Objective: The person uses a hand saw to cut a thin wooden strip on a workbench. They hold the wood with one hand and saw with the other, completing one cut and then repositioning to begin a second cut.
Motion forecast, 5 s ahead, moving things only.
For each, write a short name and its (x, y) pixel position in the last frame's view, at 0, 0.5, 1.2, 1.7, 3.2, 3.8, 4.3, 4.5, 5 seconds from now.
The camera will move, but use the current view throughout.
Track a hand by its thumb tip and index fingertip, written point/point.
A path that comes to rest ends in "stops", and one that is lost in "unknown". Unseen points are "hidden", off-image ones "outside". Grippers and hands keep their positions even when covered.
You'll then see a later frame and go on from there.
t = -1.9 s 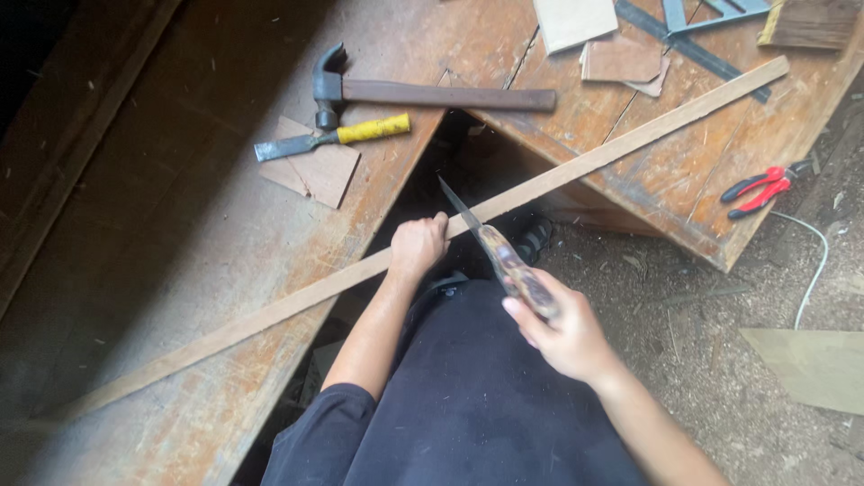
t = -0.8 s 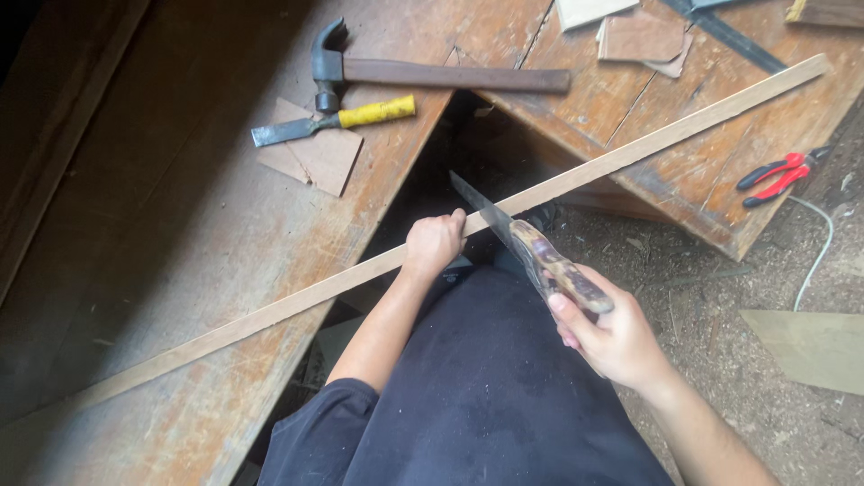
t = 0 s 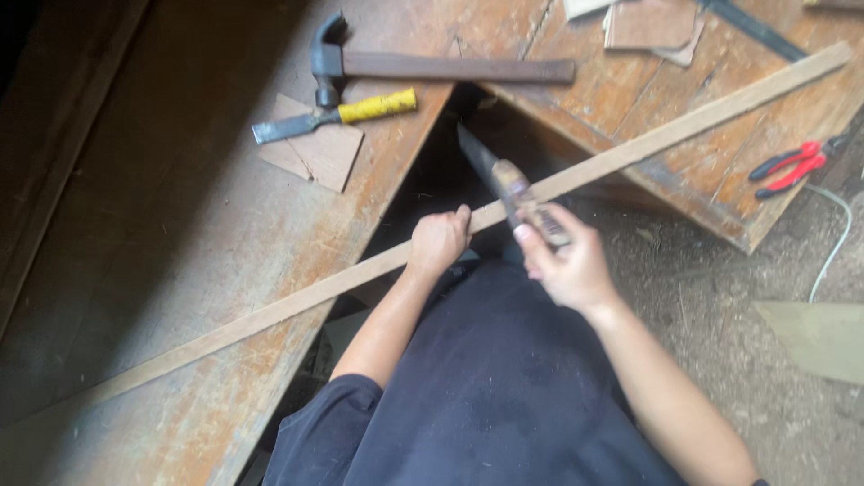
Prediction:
hand saw with worn wooden handle: (509, 182) (556, 257) (571, 286) (506, 219) (506, 207) (506, 213) (521, 242) (534, 249) (510, 248)
right hand: (519, 232)/(515, 220) (593, 330)/(577, 304) (629, 377)/(612, 339) (517, 238)/(517, 245) (531, 225)/(526, 232) (545, 234)/(541, 245) (566, 307)/(562, 274) (584, 313)/(576, 281) (542, 309)/(552, 271)

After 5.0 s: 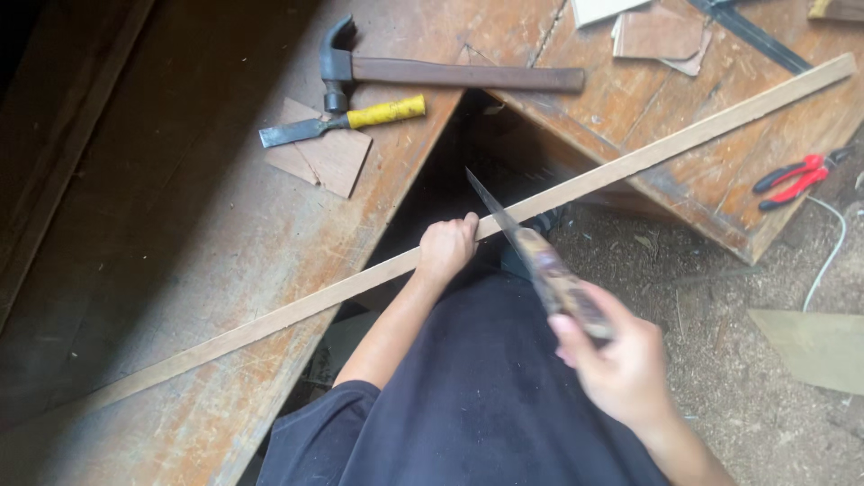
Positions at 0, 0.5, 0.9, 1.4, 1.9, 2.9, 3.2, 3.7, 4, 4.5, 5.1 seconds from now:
hand saw with worn wooden handle: (532, 251) (595, 266) (590, 289) (596, 277) (592, 293) (604, 274) (528, 225) (572, 261) (552, 256) (534, 229) (507, 205)
right hand: (563, 314)/(573, 276) (662, 353)/(653, 312) (668, 385)/(658, 338) (678, 361)/(661, 330) (680, 403)/(667, 348) (701, 374)/(679, 340) (556, 255)/(545, 242) (637, 335)/(622, 302) (583, 302)/(574, 269) (561, 283)/(556, 256) (520, 234)/(516, 224)

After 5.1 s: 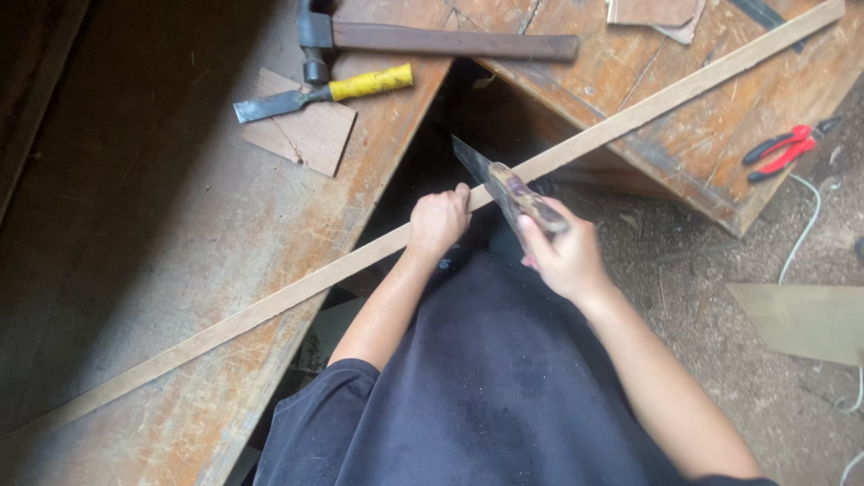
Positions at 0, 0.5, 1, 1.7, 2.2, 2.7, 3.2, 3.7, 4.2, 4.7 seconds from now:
hand saw with worn wooden handle: (504, 182) (541, 215) (487, 170) (492, 121) (596, 220) (612, 273) (583, 262) (565, 272) (553, 274) (557, 271)
long thin wooden strip: (436, 220) (437, 222) (438, 223) (428, 215) (434, 214) (433, 193) (433, 204) (435, 197) stops
left hand: (468, 211)/(459, 204) (465, 207)/(460, 206) (465, 209)/(459, 206) (461, 206)/(451, 197) (470, 212)/(454, 206) (473, 194)/(454, 173) (464, 161)/(451, 176) (460, 155)/(446, 182) stops
right hand: (518, 212)/(512, 202) (580, 277)/(573, 242) (499, 198)/(500, 179) (490, 165)/(502, 149) (626, 313)/(631, 280) (644, 357)/(650, 326) (609, 334)/(605, 310) (585, 341)/(585, 327) (573, 341)/(574, 331) (574, 342)/(577, 333)

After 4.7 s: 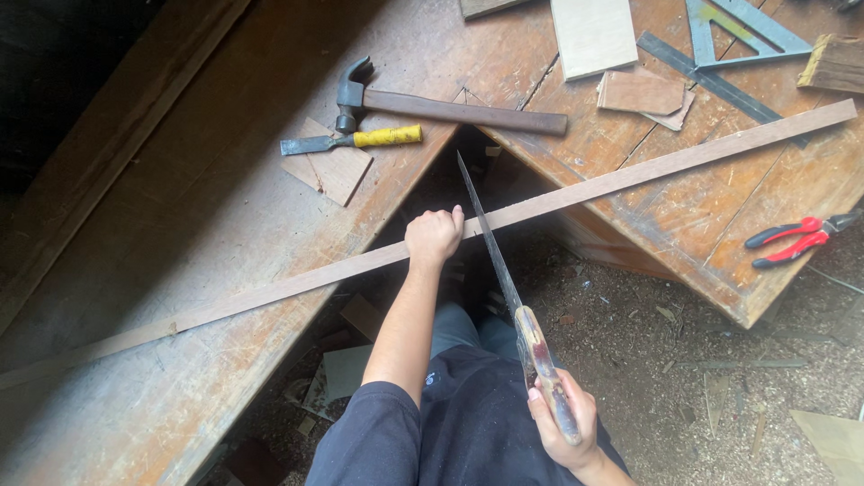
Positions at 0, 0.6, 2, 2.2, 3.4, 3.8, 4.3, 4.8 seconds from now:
hand saw with worn wooden handle: (522, 315) (513, 319) (510, 320) (508, 316) (505, 294) (496, 280) (497, 266) (501, 275)
right hand: (533, 393)/(535, 382) (525, 395)/(527, 385) (519, 397)/(523, 389) (515, 389)/(517, 383) (512, 366)/(512, 362) (504, 348)/(506, 343) (506, 336)/(507, 329) (509, 341)/(511, 335)

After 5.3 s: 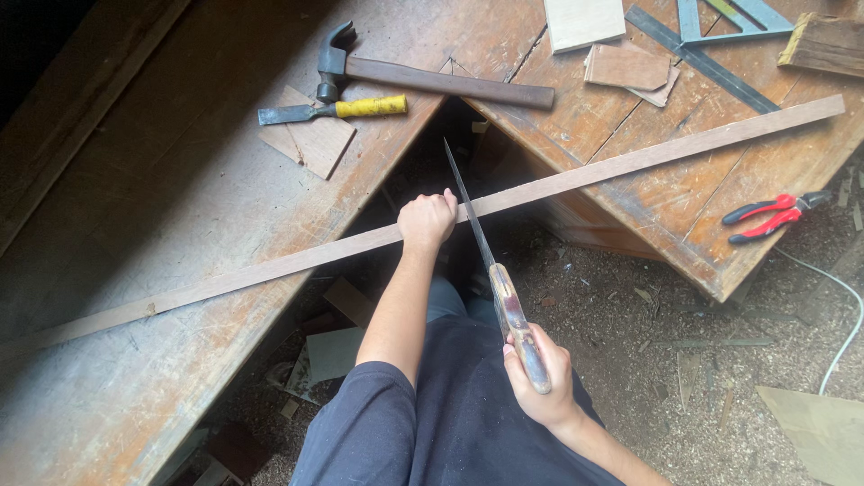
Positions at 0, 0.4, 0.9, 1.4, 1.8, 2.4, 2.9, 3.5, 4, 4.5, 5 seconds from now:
hand saw with worn wooden handle: (497, 273) (484, 257) (474, 247) (480, 284) (494, 274) (499, 275) (491, 275) (468, 214) (473, 219) (459, 195) (484, 248)
right hand: (508, 347)/(509, 339) (491, 323)/(492, 317) (477, 317)/(479, 310) (479, 364)/(483, 356) (500, 354)/(502, 347) (506, 355)/(507, 349) (501, 354)/(501, 347) (472, 271)/(474, 266) (480, 284)/(481, 281) (465, 249)/(468, 243) (492, 323)/(494, 318)

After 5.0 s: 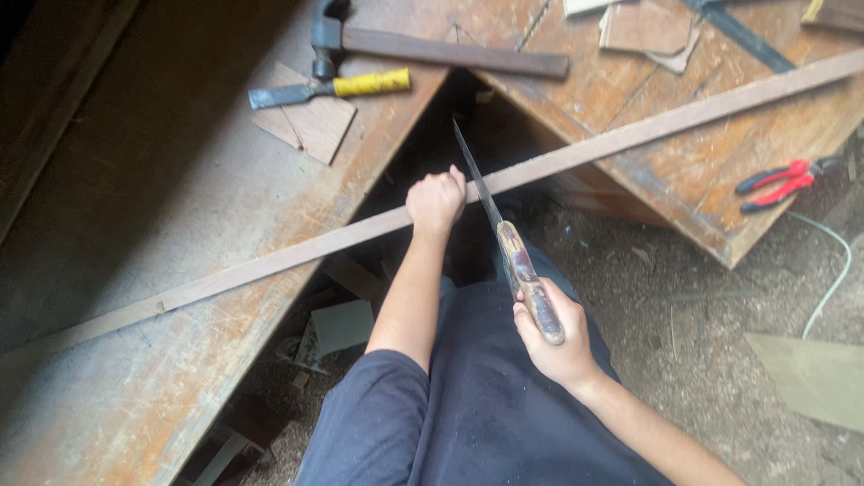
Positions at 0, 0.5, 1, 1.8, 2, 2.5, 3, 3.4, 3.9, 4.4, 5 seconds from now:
hand saw with worn wooden handle: (506, 232) (483, 182) (494, 218) (493, 206) (511, 244) (474, 170) (502, 224) (478, 177) (480, 178) (505, 236) (472, 188)
right hand: (518, 307)/(519, 303) (491, 243)/(493, 239) (504, 289)/(507, 283) (499, 272)/(501, 268) (525, 336)/(529, 327) (483, 227)/(483, 224) (515, 296)/(516, 290) (482, 230)/(484, 227) (489, 225)/(485, 211) (530, 317)/(522, 290) (486, 236)/(483, 225)

